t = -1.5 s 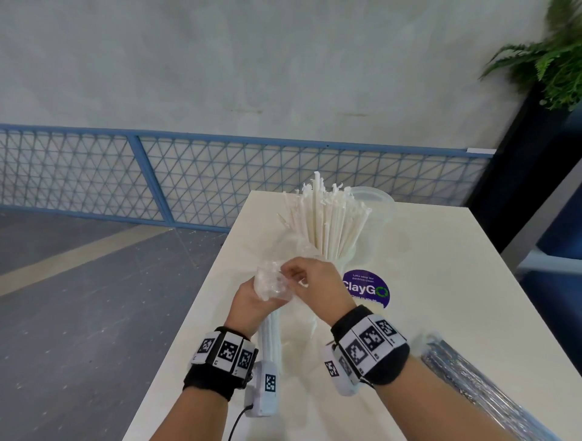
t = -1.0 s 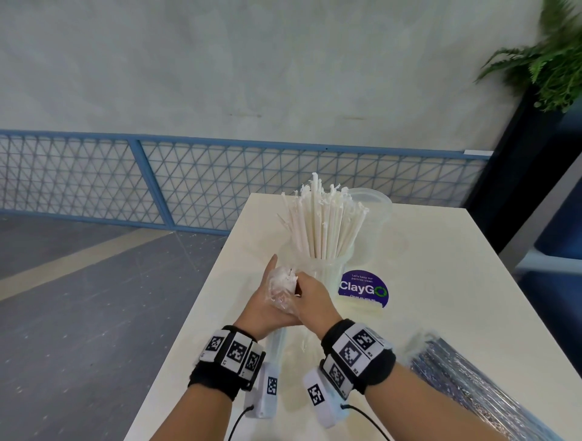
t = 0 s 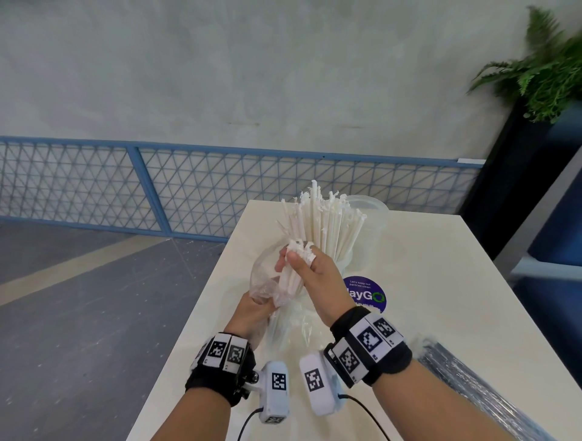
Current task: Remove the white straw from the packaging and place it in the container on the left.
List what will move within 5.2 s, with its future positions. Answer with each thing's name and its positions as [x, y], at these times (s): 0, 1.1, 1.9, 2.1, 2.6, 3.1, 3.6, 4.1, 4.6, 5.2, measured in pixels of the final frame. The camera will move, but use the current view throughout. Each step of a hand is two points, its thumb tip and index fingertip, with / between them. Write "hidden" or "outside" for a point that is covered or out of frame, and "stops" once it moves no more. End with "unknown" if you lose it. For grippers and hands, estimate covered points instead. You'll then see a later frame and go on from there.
clear plastic bag: [271, 296] [257, 302] [264, 314] [264, 320] [262, 321] [276, 341] [284, 344] [290, 347] [297, 318] [297, 318]
small bundle of white straws: [289, 286] [329, 229] hidden hidden hidden hidden hidden hidden hidden hidden
large bunch of white straws: [323, 232] [323, 232] [323, 232] [323, 232] [323, 232] [323, 232] [323, 232] [323, 232] [322, 226] [324, 217]
left hand: [295, 297]/[293, 285] [255, 298]/[261, 294] [253, 309]/[195, 296] [246, 311]/[238, 324] [219, 318]/[224, 322] [233, 298]/[229, 317] [292, 351]/[270, 312] [282, 378]/[252, 315] [306, 261]/[288, 225] [330, 248]/[315, 213]
right hand: [289, 251]/[280, 261] [323, 203]/[321, 200] [321, 310]/[320, 316] [318, 315]/[317, 321] [290, 339]/[298, 307] [298, 379]/[310, 331] [295, 380]/[310, 334] [303, 391]/[319, 331] [325, 250]/[354, 219] [315, 237]/[340, 206]

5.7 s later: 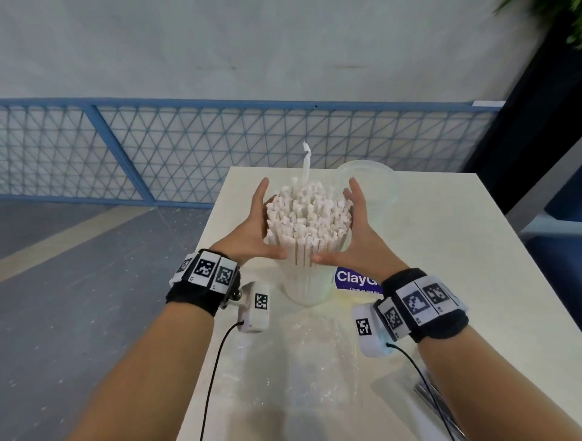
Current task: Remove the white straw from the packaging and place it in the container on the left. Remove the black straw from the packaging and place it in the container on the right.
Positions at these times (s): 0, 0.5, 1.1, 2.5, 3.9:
large bunch of white straws: [308, 232] [308, 217] [312, 231] [300, 229] [300, 229]
clear plastic container: [368, 195] [368, 195] [368, 195] hidden [392, 270]
left hand: [288, 261]/[269, 183] [314, 241]/[300, 194] [305, 259]/[316, 154] unknown
right hand: [311, 259]/[348, 182] [298, 228]/[321, 187] [300, 241]/[317, 194] unknown

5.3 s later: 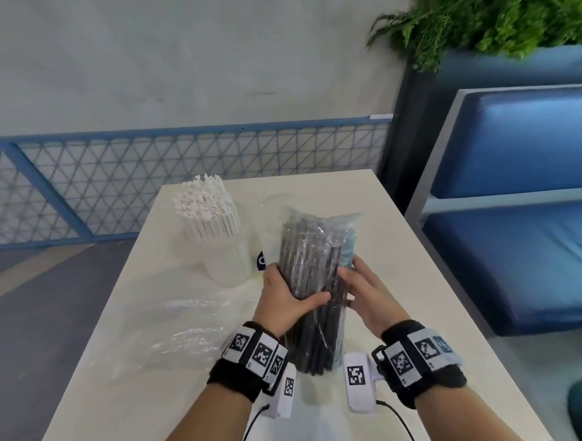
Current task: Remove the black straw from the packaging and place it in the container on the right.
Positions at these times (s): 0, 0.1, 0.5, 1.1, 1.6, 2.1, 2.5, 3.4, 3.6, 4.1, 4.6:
plastic pack of black straws: [315, 291] [313, 289] [273, 272] [237, 281] [244, 273] [234, 280] [230, 278] [235, 278] [233, 279] [229, 280] [224, 280]
thin bundle of black straws: hidden hidden hidden hidden hidden hidden hidden [198, 207] [198, 174] [237, 148] [312, 137]
left hand: [327, 292]/[288, 263] [320, 285]/[284, 259] [278, 278]/[257, 247] [241, 288]/[220, 257] [245, 299]/[225, 260] [237, 304]/[216, 264] [238, 283]/[215, 249] [244, 283]/[220, 250] [237, 281]/[214, 252] [229, 277]/[209, 257] [225, 274]/[206, 256]
right hand: [332, 272]/[329, 254] [332, 264]/[326, 252] [303, 235]/[310, 215] [276, 219]/[268, 226] [254, 204]/[237, 195] [234, 256]/[214, 239] [232, 236]/[225, 237] [221, 214]/[233, 215] [230, 183]/[235, 177] [257, 162]/[261, 157] [307, 146]/[319, 146]

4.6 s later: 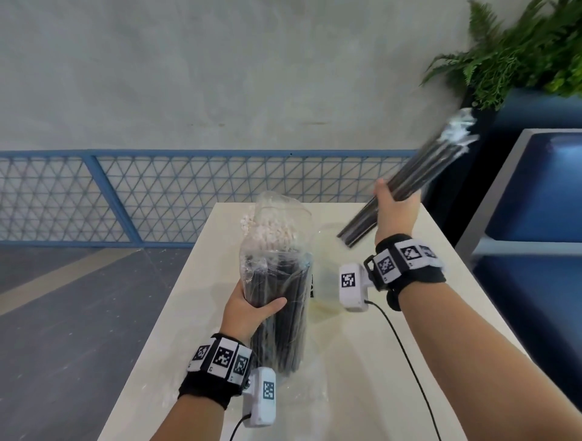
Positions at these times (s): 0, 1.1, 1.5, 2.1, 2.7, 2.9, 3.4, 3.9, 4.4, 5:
thin bundle of black straws: [406, 180] [341, 240] stops
bundle of black straws: hidden hidden hidden [273, 257] [280, 261] [287, 256] [286, 252] [305, 230] [347, 209] [414, 176]
left hand: [284, 300]/[266, 280] [297, 322]/[278, 286] [299, 325]/[283, 292] [290, 315]/[280, 294] [304, 312]/[278, 269] [300, 297]/[280, 263] [279, 276]/[274, 260] [269, 272]/[272, 257] [265, 271]/[273, 264] [259, 267]/[245, 255]
right hand: [379, 182]/[390, 182] [275, 302]/[264, 258] [269, 301]/[260, 268] [272, 249]/[268, 210] [264, 250]/[278, 243] [275, 242]/[283, 235] [272, 251]/[282, 236] [292, 213]/[299, 206] [334, 194]/[335, 194] [392, 160]/[395, 163]

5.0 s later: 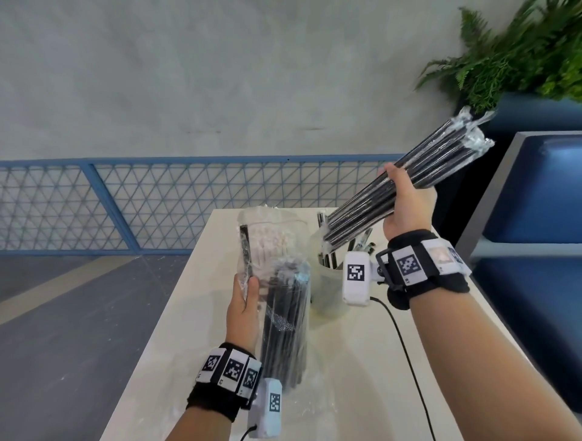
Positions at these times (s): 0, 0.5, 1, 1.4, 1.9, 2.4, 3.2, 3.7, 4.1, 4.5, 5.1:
plastic pack of black straws: [284, 314] [281, 314] [281, 313] [281, 313] [277, 318] [276, 323] [280, 320] [281, 314] [281, 316] [280, 310] [276, 309]
bundle of black straws: [405, 182] [345, 235] [331, 246] stops
bundle of black straws: hidden hidden hidden hidden hidden hidden [287, 313] [293, 289] [302, 279] [325, 250] [341, 230]
left hand: [255, 274]/[242, 262] [258, 276]/[251, 260] [270, 286]/[250, 263] [281, 295]/[253, 263] [296, 327]/[267, 282] [294, 324]/[265, 279] [296, 328]/[275, 280] [289, 316]/[272, 278] [290, 314]/[274, 279] [292, 315]/[278, 281] [284, 310]/[274, 286]
right hand: [385, 165]/[388, 169] [336, 212]/[362, 193] [323, 256]/[332, 238] [315, 233]/[329, 205] [298, 279]/[300, 261] [284, 299]/[285, 263] [262, 314]/[273, 285] [286, 267]/[291, 252] [280, 286]/[293, 263] [307, 238]/[312, 231] [330, 209]/[337, 203]

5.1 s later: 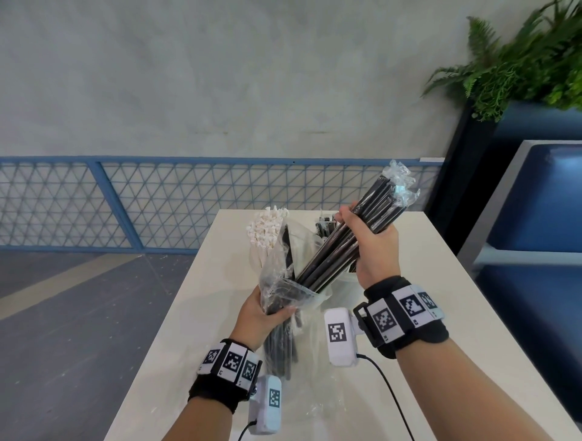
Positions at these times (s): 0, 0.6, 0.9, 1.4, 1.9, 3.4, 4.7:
plastic pack of black straws: [285, 309] [282, 308] [284, 306] [283, 304] [282, 304] [276, 319] [285, 281]
bundle of black straws: [355, 232] [385, 226] [392, 208] [347, 236] [344, 246] stops
bundle of black straws: [277, 327] [275, 326] [275, 324] [275, 325] [274, 327] [278, 326] [337, 239]
left hand: [293, 310]/[282, 286] [284, 303]/[275, 286] [285, 303]/[274, 285] [287, 305]/[274, 286] [286, 305]/[273, 286] [296, 338]/[278, 289] [310, 312]/[299, 280]
right hand: [342, 211]/[349, 205] [386, 196]/[390, 198] [374, 186]/[390, 183] [342, 216]/[345, 196] [347, 223]/[358, 206] [269, 314]/[269, 288] [314, 234]/[318, 231]

